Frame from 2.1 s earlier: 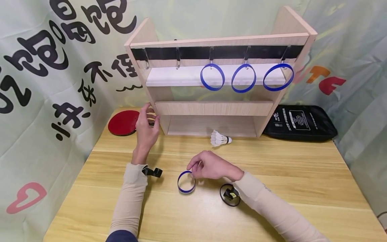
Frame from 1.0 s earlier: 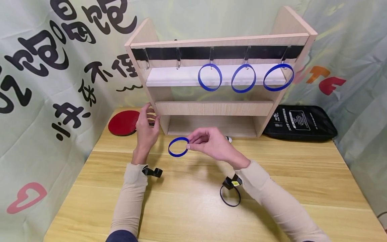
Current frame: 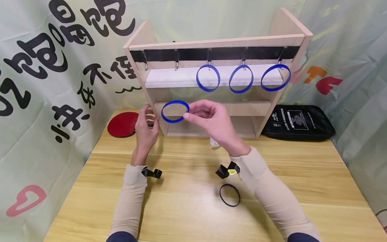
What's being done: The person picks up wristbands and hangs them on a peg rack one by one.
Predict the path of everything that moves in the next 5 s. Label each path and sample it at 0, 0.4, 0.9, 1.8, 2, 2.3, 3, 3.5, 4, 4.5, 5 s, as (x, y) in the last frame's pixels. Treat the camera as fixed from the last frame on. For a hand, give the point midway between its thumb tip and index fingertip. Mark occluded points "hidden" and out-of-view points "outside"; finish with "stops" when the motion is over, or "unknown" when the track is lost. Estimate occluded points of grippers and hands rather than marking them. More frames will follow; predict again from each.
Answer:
blue silicone wristband: (175, 112) (173, 98) (176, 79) (181, 77) (182, 78) (182, 80) (178, 78) stops
right hand: (189, 114) (188, 101) (188, 85) (192, 84) (192, 85) (192, 89) (193, 102) (199, 112) (206, 121) (210, 133) (215, 149)

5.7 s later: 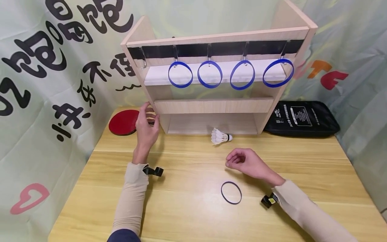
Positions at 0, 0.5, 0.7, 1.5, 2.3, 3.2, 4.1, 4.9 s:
blue silicone wristband: (231, 193) (231, 193) (231, 193) (232, 192) (224, 188) (199, 163) (179, 148) (154, 133)
right hand: (230, 165) (236, 180) (237, 184) (238, 187) (233, 182) (211, 162) (190, 150) (167, 135)

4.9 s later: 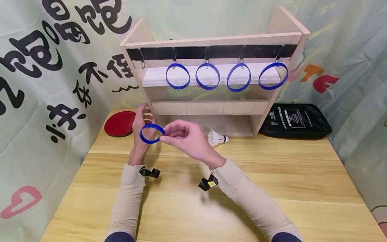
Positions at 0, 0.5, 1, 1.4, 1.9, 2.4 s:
blue silicone wristband: (152, 134) (141, 110) (142, 91) (144, 76) (149, 80) (148, 77)
right hand: (165, 136) (154, 115) (156, 94) (155, 81) (161, 89) (169, 110)

